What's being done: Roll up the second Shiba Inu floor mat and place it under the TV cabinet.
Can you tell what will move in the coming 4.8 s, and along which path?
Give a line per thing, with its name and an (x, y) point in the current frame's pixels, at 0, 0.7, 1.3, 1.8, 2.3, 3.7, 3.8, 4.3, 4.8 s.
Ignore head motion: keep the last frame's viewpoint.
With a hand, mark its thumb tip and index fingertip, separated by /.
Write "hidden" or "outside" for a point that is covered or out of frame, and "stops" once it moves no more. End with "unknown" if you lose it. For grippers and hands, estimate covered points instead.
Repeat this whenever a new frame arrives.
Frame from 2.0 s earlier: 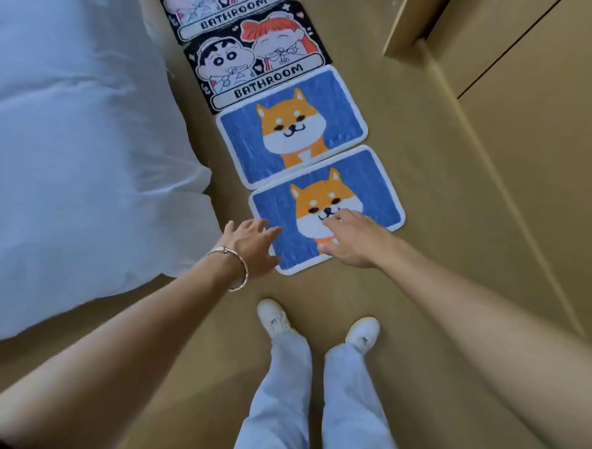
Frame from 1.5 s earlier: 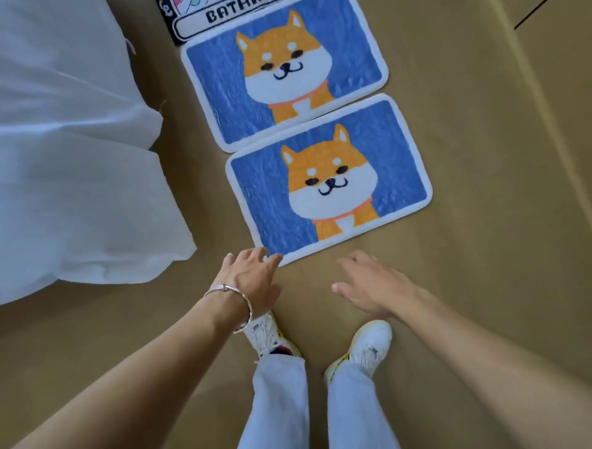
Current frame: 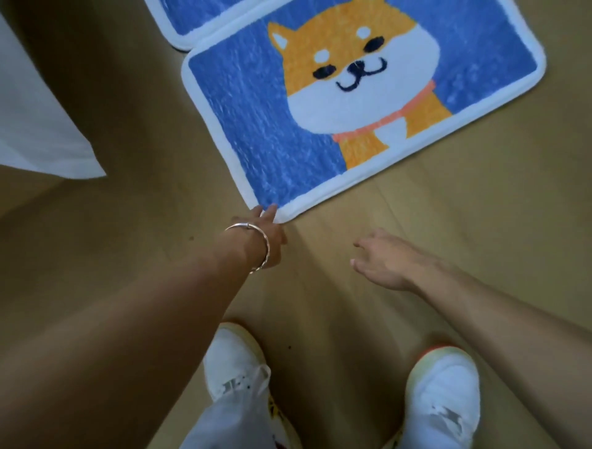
blue Shiba Inu floor mat: (359, 79) (381, 90) (412, 113) (415, 117) (437, 154) (423, 187) (423, 186) (419, 185) (411, 192)
left hand: (275, 245)/(291, 233) (304, 242)/(319, 222) (314, 281)/(332, 258) (336, 264)/(352, 232) (357, 283)/(374, 251) (349, 313)/(351, 283) (347, 318)/(352, 285) (358, 278)/(360, 269) (362, 272)/(349, 270)
right hand: (347, 257)/(352, 240) (375, 249)/(379, 236) (413, 305)/(409, 278) (381, 270)/(370, 253) (434, 333)/(439, 307) (433, 328)/(412, 307) (428, 326)/(413, 307) (427, 303)/(419, 300) (415, 293)/(422, 300)

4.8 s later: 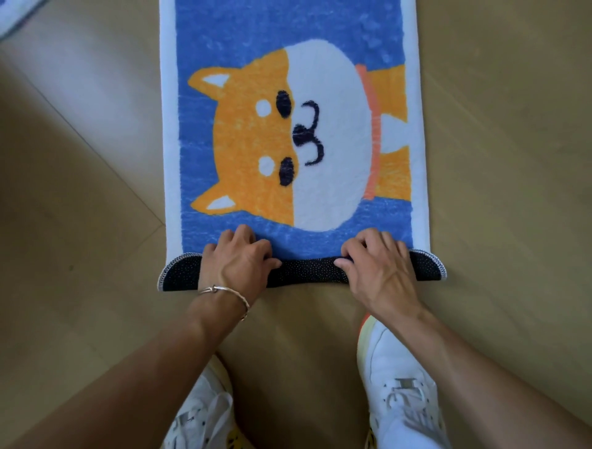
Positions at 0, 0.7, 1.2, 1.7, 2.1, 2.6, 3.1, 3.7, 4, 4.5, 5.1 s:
blue Shiba Inu floor mat: (294, 141) (295, 141) (294, 142) (295, 141) (295, 142) (295, 144) (294, 144) (293, 140) (292, 131) (290, 115) (288, 189)
left hand: (279, 250)/(266, 251) (234, 293)/(249, 258) (244, 282)/(257, 249) (300, 268)/(275, 246) (265, 269)/(276, 240) (260, 271)/(277, 232) (290, 280)/(280, 238) (296, 229)/(277, 205) (297, 203)/(283, 161) (273, 209)/(282, 152) (279, 324)/(283, 274)
right hand: (340, 256)/(353, 261) (341, 259)/(339, 259) (330, 256)/(349, 258) (329, 275)/(342, 253) (330, 255)/(340, 257) (322, 278)/(327, 243) (324, 279)/(333, 243) (323, 219)/(331, 198) (321, 221)/(328, 197) (310, 202)/(327, 172) (324, 308)/(332, 275)

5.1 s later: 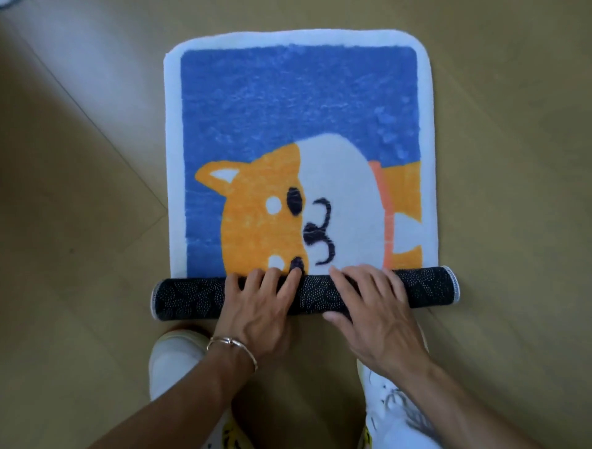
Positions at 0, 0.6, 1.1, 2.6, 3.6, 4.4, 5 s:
blue Shiba Inu floor mat: (302, 185) (302, 175) (299, 154) (299, 194) (304, 194) (304, 190) outside
left hand: (282, 320)/(288, 270) (300, 283)/(287, 240) (304, 233)/(283, 190) (274, 256)/(281, 186) (282, 221)/(294, 163) (286, 225)/(293, 142) (74, 4)/outside
right hand: (328, 307)/(338, 274) (318, 251)/(330, 218) (317, 212)/(326, 188) (321, 231)/(310, 168) (330, 221)/(308, 166) (319, 223)/(301, 137) (207, 65)/outside

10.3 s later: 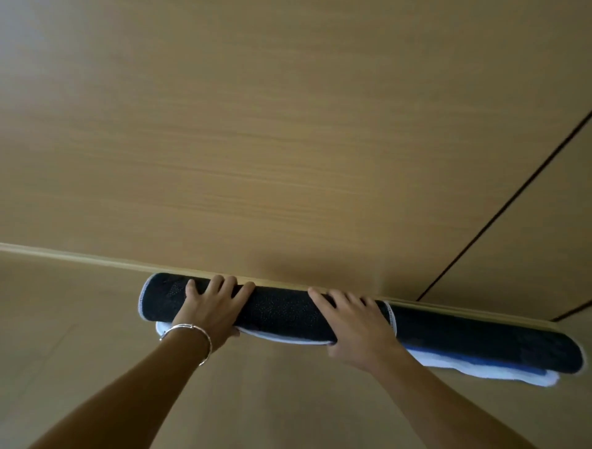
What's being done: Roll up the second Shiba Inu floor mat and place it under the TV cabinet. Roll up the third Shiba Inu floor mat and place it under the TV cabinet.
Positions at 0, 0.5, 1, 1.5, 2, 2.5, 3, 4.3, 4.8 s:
blue Shiba Inu floor mat: (270, 313) (284, 307) (284, 306) (285, 315) (284, 303) stops
left hand: (240, 336)/(249, 281) (245, 331)/(257, 283) (255, 326)/(264, 282) (261, 320)/(271, 288) (282, 392)/(291, 352) unknown
right hand: (327, 335)/(309, 280) (324, 324)/(315, 281) (330, 333)/(321, 288) (334, 348)/(325, 299) (327, 422)/(322, 373) unknown

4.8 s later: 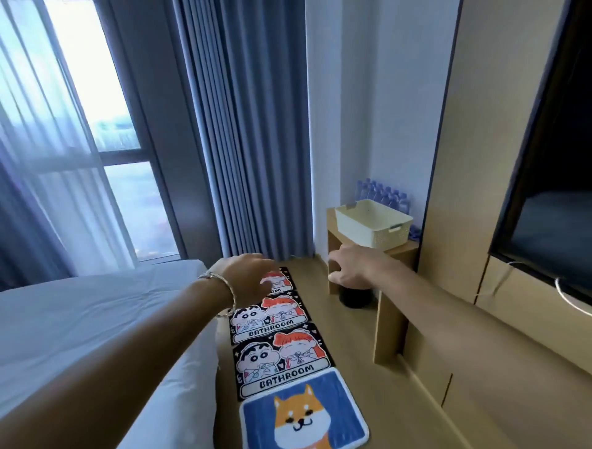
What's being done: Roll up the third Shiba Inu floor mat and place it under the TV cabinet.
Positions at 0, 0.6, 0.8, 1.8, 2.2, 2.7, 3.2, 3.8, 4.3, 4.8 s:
blue Shiba Inu floor mat: (302, 417) (302, 417) (302, 417) (302, 417) (302, 417) (302, 417) (302, 417) (297, 422) (339, 446) (339, 446)
left hand: (274, 277)/(282, 268) (233, 257)/(239, 252) (242, 278)/(248, 275) (296, 383)/(299, 387) (282, 378)/(287, 380) (278, 393)/(284, 397) (266, 400)/(273, 398) (259, 411)/(265, 398) (282, 437)/(294, 434) (268, 440)/(279, 441)
right hand: (328, 274)/(327, 259) (268, 259)/(268, 250) (281, 272)/(286, 269) (327, 400)/(328, 406) (312, 403)/(311, 408) (300, 434)/(299, 439) (282, 448)/outside outside outside outside

